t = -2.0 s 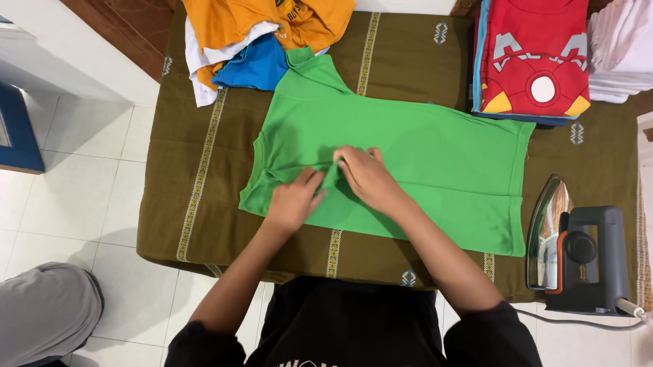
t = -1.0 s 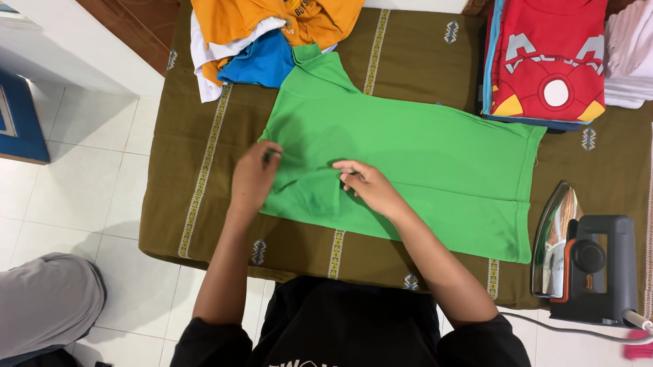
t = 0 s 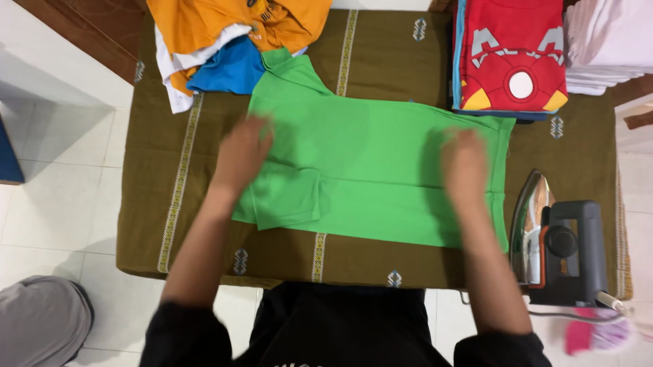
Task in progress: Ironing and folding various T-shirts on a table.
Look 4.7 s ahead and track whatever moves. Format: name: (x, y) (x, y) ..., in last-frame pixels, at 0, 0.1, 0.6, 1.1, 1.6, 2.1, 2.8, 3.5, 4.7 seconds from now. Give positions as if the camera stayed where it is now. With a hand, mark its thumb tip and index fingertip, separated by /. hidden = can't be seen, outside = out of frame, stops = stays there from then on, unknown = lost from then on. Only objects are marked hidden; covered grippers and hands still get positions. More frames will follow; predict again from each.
green Borobudur T-shirt: (372, 166) (368, 168) (375, 167) (369, 187) (370, 195) (370, 199) (375, 194) (380, 192) (423, 187)
left hand: (270, 134)/(267, 123) (270, 97)/(262, 82) (268, 83)/(266, 79) (242, 175)/(249, 155) (226, 178)/(235, 169) (256, 190)/(243, 178) (266, 157)/(252, 125) (288, 174)/(278, 141) (362, 211)/(361, 188)
right hand: (445, 149)/(444, 133) (473, 133)/(474, 116) (485, 129)/(488, 124) (502, 176)/(503, 165) (523, 190)/(519, 179) (439, 177)/(437, 158) (318, 161)/(321, 151) (293, 173)/(295, 151) (462, 158)/(471, 109)

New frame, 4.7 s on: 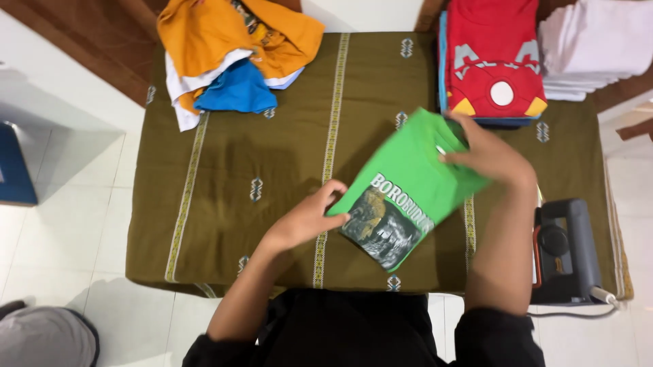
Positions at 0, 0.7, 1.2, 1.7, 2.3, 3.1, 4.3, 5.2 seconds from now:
green Borobudur T-shirt: (408, 190) (366, 201) (367, 207) (369, 207) outside (482, 32) (485, 39) (485, 39)
orange printed T-shirt: (238, 37) (238, 37) (238, 37) (238, 37) (238, 37) (238, 37) (238, 37) (250, 27)
left hand: (349, 216)/(347, 194) (322, 245)/(319, 239) (342, 141)/(340, 132) (343, 163)/(334, 151) (400, 16)/outside outside (338, 192)/(339, 166) (221, 27)/outside
right hand: (442, 160)/(446, 113) (403, 271)/(396, 257) (403, 152)/(421, 131) (403, 166)/(416, 163) (588, 2)/outside outside (358, 193)/(365, 164) (346, 187)/(355, 156)

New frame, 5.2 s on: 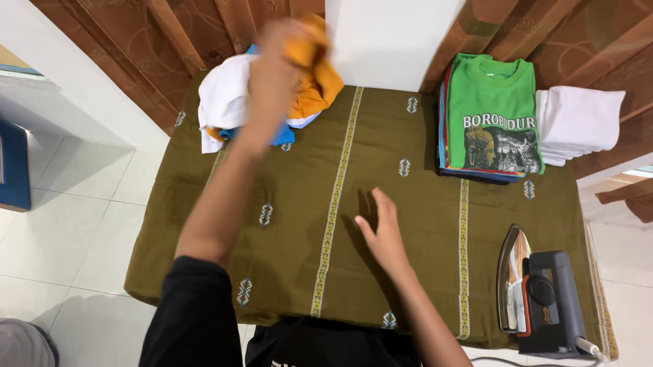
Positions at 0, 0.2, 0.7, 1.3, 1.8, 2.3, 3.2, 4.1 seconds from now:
orange printed T-shirt: (309, 69) (356, 137) (372, 161) (441, 220) (429, 221) (510, 216) (363, 213) (357, 240)
white shirt with light blue trim: (227, 94) (274, 126) (283, 140) (256, 64) (255, 98) stops
left hand: (289, 66)/(304, 32) (380, 190)/(398, 175) (293, 154)/(293, 125) (266, 66)/(258, 35) (367, 250)/(383, 219) (386, 238)/(391, 230) (268, 253)/(278, 234) (315, 171)/(309, 149)
right hand: (359, 218)/(372, 191) (370, 190)/(401, 158) (407, 193)/(414, 179) (513, 225)/(541, 202) (485, 208)/(527, 182) (634, 135)/(635, 119) (419, 290)/(408, 270) (417, 198)/(430, 179)

